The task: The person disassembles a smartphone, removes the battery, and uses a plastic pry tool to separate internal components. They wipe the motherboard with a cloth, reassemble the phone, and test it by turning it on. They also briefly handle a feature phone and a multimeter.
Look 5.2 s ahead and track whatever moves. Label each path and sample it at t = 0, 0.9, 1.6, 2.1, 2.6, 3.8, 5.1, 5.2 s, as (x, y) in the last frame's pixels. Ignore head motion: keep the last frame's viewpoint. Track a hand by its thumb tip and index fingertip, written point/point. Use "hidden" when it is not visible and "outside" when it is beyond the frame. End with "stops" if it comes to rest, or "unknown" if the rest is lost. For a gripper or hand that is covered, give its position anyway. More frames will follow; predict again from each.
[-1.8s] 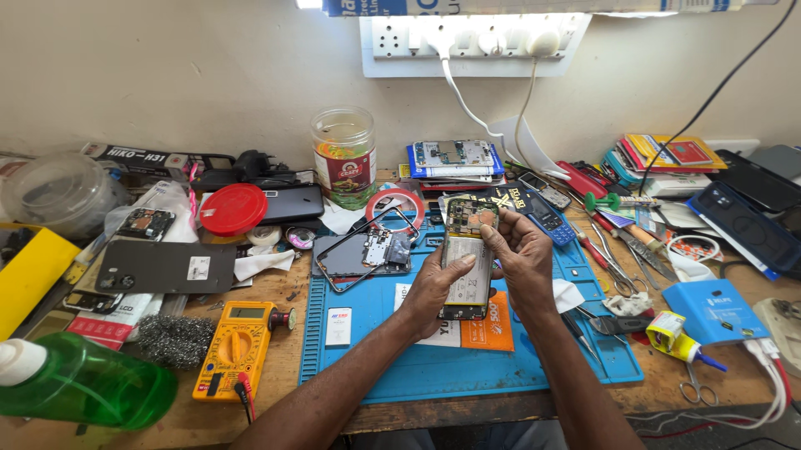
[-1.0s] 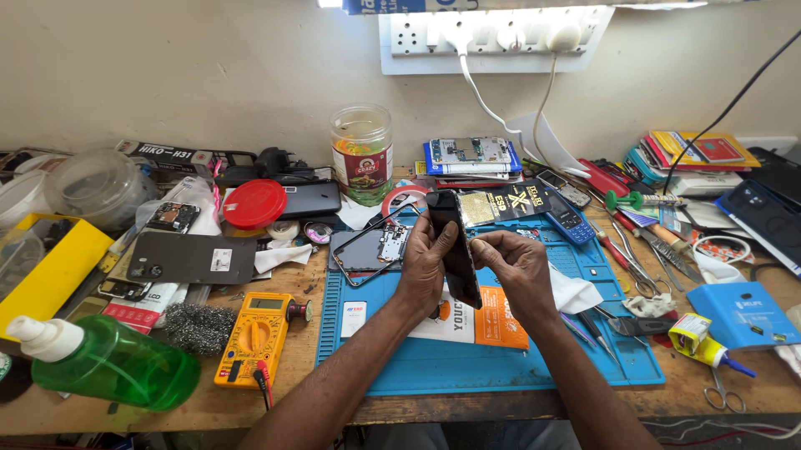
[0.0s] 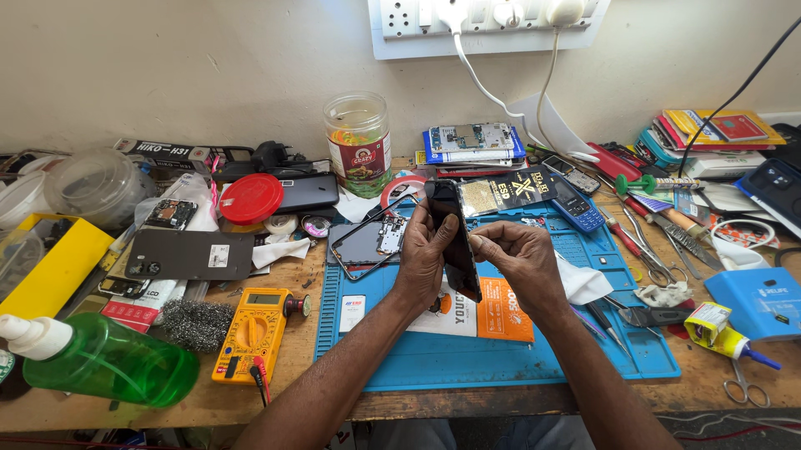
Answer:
black Vivo smartphone: (454, 241) (455, 241) (454, 241) (454, 240) (455, 242) (459, 231) (471, 304) (470, 305)
left hand: (450, 221)/(449, 202) (450, 221)/(449, 200) (452, 219)/(449, 196) (452, 220)/(450, 196) (453, 224)/(449, 198) (444, 206)/(449, 193) (361, 178)/(381, 165) (362, 178)/(381, 165)
right hand: (475, 243)/(469, 238) (474, 242)/(469, 238) (474, 242)/(468, 238) (474, 241)/(469, 239) (475, 243)/(469, 239) (466, 245)/(464, 233) (461, 281)/(467, 280) (469, 269)/(475, 264)

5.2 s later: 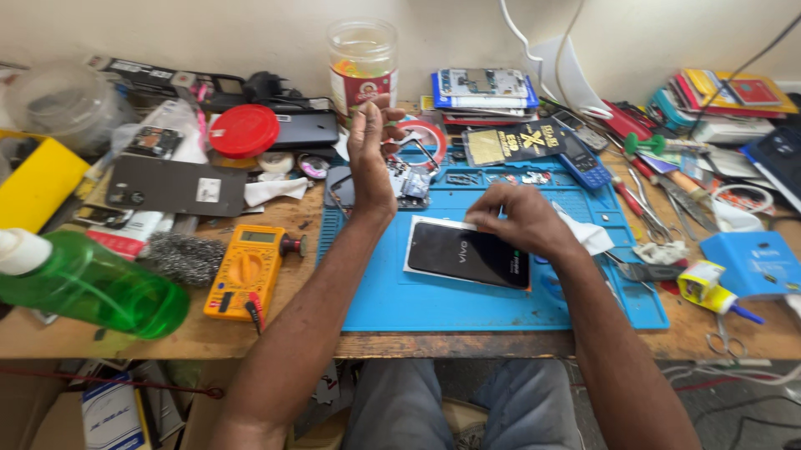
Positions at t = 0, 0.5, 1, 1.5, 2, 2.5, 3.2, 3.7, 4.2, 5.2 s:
white wiping cloth: (587, 234) (567, 235) (596, 228) hidden hidden hidden hidden hidden hidden hidden
purple toothbrush: hidden (536, 217) (589, 196) (618, 203) stops
left hand: (368, 109)/(388, 99) (385, 114)/(407, 107) (389, 115)/(411, 110) (393, 116)/(413, 110) (397, 116)/(417, 111) (398, 115)/(419, 110) (436, 132)/(445, 123) (446, 295)/(466, 235) (436, 296)/(460, 236) (437, 295)/(461, 235)
right hand: (472, 216)/(477, 213) (551, 252)/(551, 230) (591, 225)/(592, 207) (528, 216)/(529, 208) (525, 217)/(528, 208) (523, 216)/(523, 208) (511, 227)/(502, 185) (530, 264)/(507, 209) (520, 261)/(494, 208) (515, 241)/(492, 193)

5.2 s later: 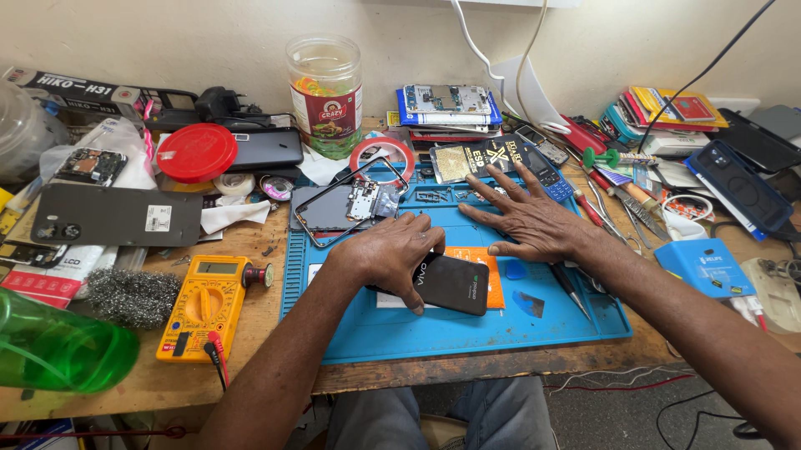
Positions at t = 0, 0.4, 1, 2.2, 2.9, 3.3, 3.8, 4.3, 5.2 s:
black Vivo smartphone: (438, 281) (438, 281) (439, 280) (446, 274) (602, 168) (592, 185) (600, 184) stops
blue feature phone: (546, 174) (546, 174) (546, 174) (546, 174) (546, 174) (546, 174) (538, 170) (476, 187) (413, 183)
blue feature phone back cover: hidden hidden hidden hidden hidden hidden hidden (496, 184) (423, 174)
left hand: (412, 319)/(433, 256) (411, 317)/(432, 256) (411, 320)/(431, 257) (429, 306)/(437, 249) (451, 199)/(437, 155) (450, 202)/(440, 160) (451, 206)/(442, 166) (452, 189)/(440, 135) (420, 167)/(393, 128)
right hand: (486, 259)/(461, 211) (494, 268)/(465, 223) (519, 280)/(498, 225) (471, 310)/(459, 245) (591, 207)/(624, 176) (585, 217)/(623, 187) (540, 188)/(550, 180) (508, 200)/(498, 182) (440, 218)/(431, 196)

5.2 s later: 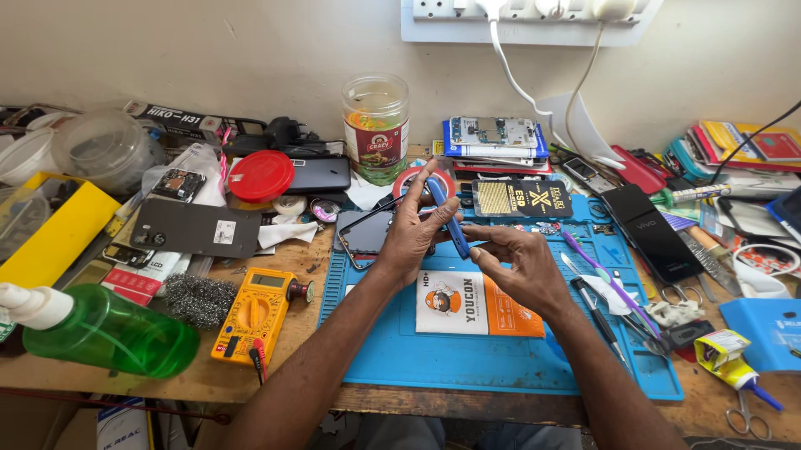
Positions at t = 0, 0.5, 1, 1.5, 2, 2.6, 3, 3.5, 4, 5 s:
blue feature phone: (447, 217) (452, 225) (450, 213) (424, 204) (447, 213) (451, 217) (454, 226) (417, 198) (402, 183) (516, 261)
blue feature phone back cover: (449, 217) (456, 226) (467, 213) (495, 203) (391, 316) stops
small black phone battery: hidden hidden hidden (424, 216) (450, 228) (450, 233) (455, 241) (471, 243) (388, 312) (390, 324)
left hand: (454, 203)/(433, 161) (466, 219)/(448, 169) (466, 227)/(431, 163) (406, 181)/(429, 165) (427, 193)/(445, 168) (433, 196)/(453, 172) (445, 206)/(463, 185) (394, 175)/(430, 173) (376, 162)/(409, 150) (488, 279)/(500, 236)
right hand: (473, 253)/(466, 229) (468, 266)/(463, 218) (477, 251)/(480, 198) (520, 228)/(506, 213) (482, 240)/(479, 217) (461, 262)/(459, 221) (476, 252)/(473, 209) (471, 242)/(466, 222) (400, 334)/(389, 287) (523, 288)/(550, 245)

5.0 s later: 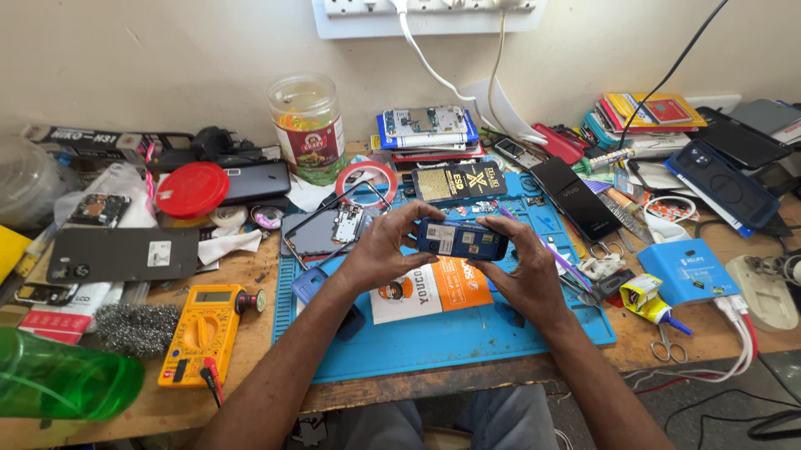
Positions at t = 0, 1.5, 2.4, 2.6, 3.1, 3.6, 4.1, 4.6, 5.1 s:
blue feature phone: (461, 240) (438, 285) (435, 288) (439, 285) (441, 285) (441, 285) (439, 285) (455, 291) (457, 298)
red precision screwdriver: hidden hidden (588, 239) (598, 229) (503, 266) (495, 267) stops
left hand: (438, 261)/(443, 219) (424, 267)/(417, 241) (433, 288)/(435, 248) (435, 312)/(447, 262) (434, 308)/(450, 267) (434, 308)/(450, 268) (436, 313)/(450, 269) (484, 278)/(495, 250) (486, 276)/(488, 239)
right hand: (471, 265)/(489, 221) (598, 243)/(607, 229) (579, 236)/(584, 209) (603, 251)/(603, 206) (494, 278)/(510, 235) (485, 279)/(498, 239) (481, 282)/(486, 240) (489, 279)/(489, 236) (485, 277)/(480, 240)

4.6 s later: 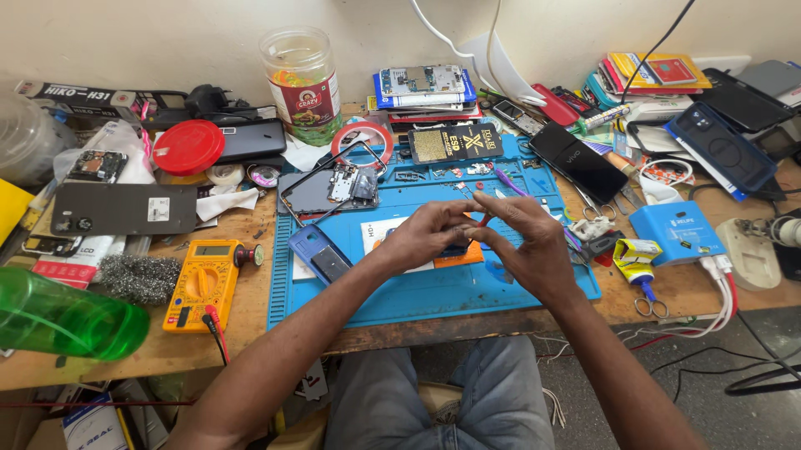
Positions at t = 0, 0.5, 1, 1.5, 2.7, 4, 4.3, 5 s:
red precision screwdriver: (484, 219) (481, 220) (471, 215) (482, 220) (492, 214) (495, 212) (522, 211) (458, 234)
left hand: (475, 235)/(487, 209) (477, 234)/(481, 199) (477, 233)/(480, 196) (476, 236)/(479, 194) (454, 263)/(460, 224) (451, 261)/(449, 221) (454, 266)/(452, 216) (424, 266)/(434, 222)
right hand: (479, 235)/(479, 191) (474, 232)/(469, 194) (471, 231)/(468, 194) (476, 231)/(478, 194) (491, 217)/(504, 182) (489, 220)/(511, 187) (517, 221)/(541, 199) (458, 243)/(465, 215)

